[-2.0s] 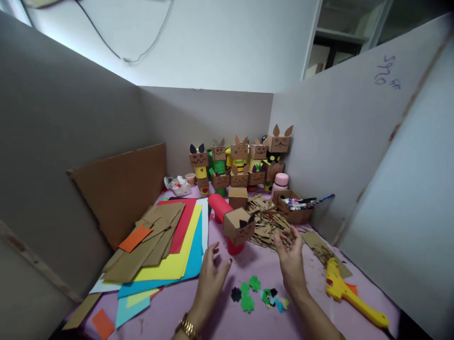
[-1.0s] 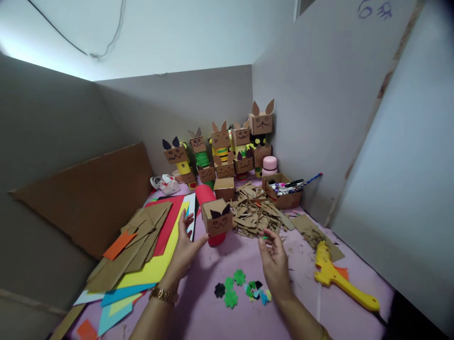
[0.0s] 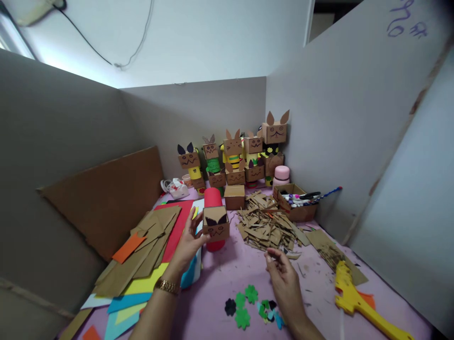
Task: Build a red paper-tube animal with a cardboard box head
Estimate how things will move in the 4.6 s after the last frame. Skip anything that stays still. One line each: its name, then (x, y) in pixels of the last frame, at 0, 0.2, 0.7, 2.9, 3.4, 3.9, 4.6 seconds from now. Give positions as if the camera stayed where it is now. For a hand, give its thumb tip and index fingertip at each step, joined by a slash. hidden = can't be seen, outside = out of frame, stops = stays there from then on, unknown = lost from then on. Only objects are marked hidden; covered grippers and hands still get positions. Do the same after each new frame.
red paper-tube animal with cardboard head: (215, 220) (215, 221) (212, 222) (252, 286) (242, 282) (240, 261) (263, 252)
left hand: (211, 232)/(193, 207) (210, 233)/(192, 209) (206, 231)/(191, 209) (225, 258)/(228, 239) (219, 247)/(215, 253) (189, 239)/(189, 237) (192, 239)/(193, 236)
right hand: (268, 256)/(266, 252) (267, 257)/(266, 253) (266, 256)/(264, 253) (257, 260)/(246, 264) (258, 260)/(251, 258) unknown

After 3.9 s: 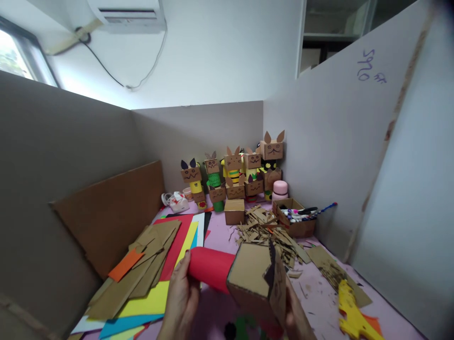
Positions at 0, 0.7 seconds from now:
red paper-tube animal with cardboard head: (241, 279) (265, 270)

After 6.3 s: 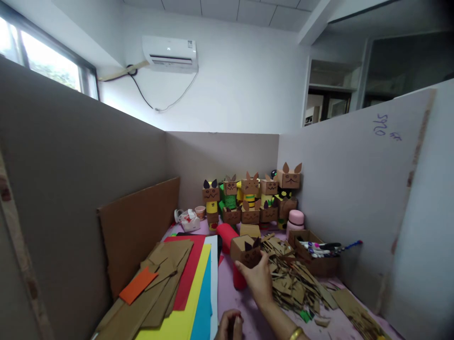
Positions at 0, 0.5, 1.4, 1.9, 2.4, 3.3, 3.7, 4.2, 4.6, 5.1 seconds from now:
green paper flower: hidden hidden outside outside outside outside (271, 337) (249, 282) (247, 276) (246, 276)
right hand: (239, 259)/(257, 251) (244, 266)/(262, 255) (298, 311)/(291, 306) (301, 313)/(296, 315) (293, 326)/(290, 329) outside outside outside outside outside

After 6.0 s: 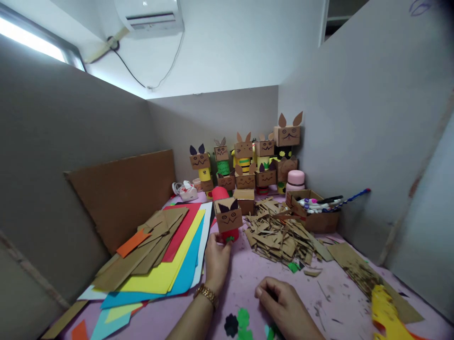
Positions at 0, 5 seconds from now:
green paper flower: (231, 240) outside
yellow hot glue gun: (387, 317) (397, 320)
right hand: (256, 289)/(260, 302) outside/(404, 320)

